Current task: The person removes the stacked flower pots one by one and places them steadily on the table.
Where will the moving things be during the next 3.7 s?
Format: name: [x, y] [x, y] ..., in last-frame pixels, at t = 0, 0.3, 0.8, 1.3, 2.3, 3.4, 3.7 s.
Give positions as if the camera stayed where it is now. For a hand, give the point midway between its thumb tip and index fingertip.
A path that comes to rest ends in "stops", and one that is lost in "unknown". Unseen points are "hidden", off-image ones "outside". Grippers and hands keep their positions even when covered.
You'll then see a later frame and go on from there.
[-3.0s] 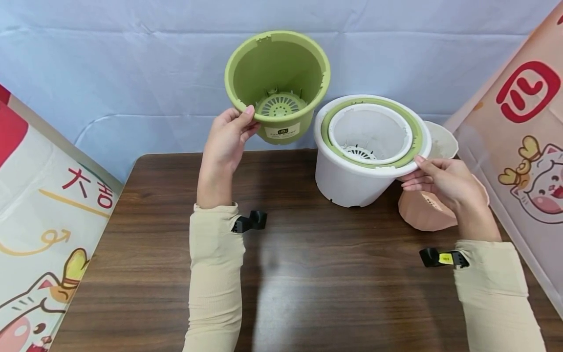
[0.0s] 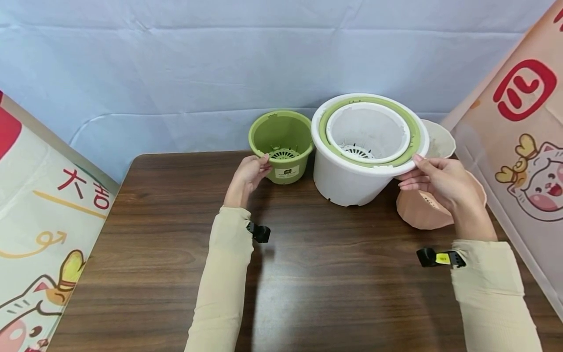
left hand: [275, 157] [274, 158] [275, 158] [276, 162] [288, 148] [324, 134] [334, 130]

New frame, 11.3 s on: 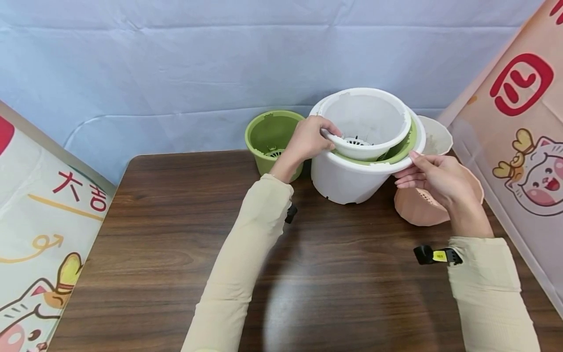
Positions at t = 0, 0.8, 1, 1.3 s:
small white flower pot: [364, 126] [366, 123] [367, 120] [366, 114]

